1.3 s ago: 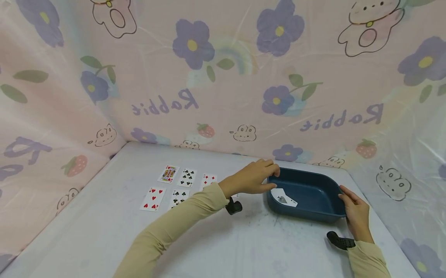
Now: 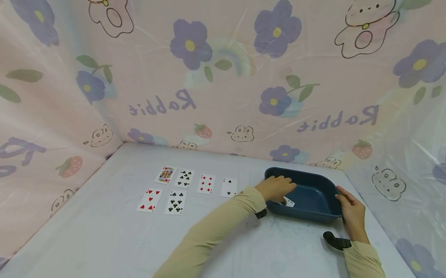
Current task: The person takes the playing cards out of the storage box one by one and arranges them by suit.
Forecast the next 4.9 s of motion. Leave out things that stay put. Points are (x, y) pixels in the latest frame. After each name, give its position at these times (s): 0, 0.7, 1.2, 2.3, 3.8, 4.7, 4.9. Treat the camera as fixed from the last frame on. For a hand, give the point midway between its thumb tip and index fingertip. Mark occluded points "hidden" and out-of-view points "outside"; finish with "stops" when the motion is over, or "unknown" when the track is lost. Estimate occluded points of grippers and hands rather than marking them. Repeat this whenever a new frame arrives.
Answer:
ace of spades playing card: (288, 202) (288, 202) (288, 201) (289, 197) (294, 195) (293, 182) (289, 179)
left hand: (293, 199) (290, 198) (288, 199) (287, 194) (294, 192) (292, 180) (288, 176)

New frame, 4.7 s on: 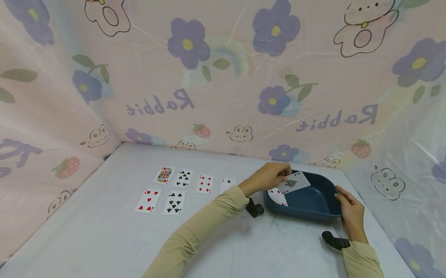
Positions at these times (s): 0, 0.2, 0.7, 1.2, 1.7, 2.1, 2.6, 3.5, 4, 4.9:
ace of spades playing card: (293, 183) (289, 180) (278, 171) (264, 173) (246, 175) (233, 180) (226, 194) (224, 209) (226, 213) (228, 216)
left hand: (292, 180) (288, 176) (274, 171) (260, 173) (242, 176) (228, 182) (221, 196) (220, 210) stops

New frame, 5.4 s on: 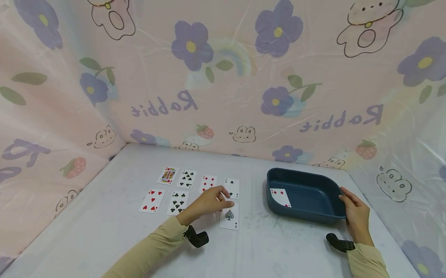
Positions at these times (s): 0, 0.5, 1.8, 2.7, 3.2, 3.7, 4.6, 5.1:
four of diamonds playing card: (280, 197) (280, 197) (280, 197) (280, 197) (280, 197) (288, 201) (293, 199) (295, 200)
left hand: (233, 203) (246, 193) (284, 181) (299, 187) (296, 195) (289, 196) (293, 200) (293, 203)

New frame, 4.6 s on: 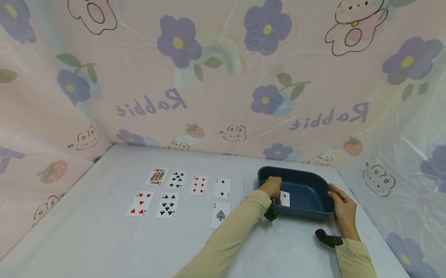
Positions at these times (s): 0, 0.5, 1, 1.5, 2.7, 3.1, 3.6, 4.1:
four of diamonds playing card: (284, 198) (285, 199) (286, 197) (286, 194) (291, 184) (279, 184) (268, 185) (238, 186)
left hand: (284, 198) (283, 201) (286, 195) (288, 188) (289, 174) (279, 173) (266, 175) (237, 175)

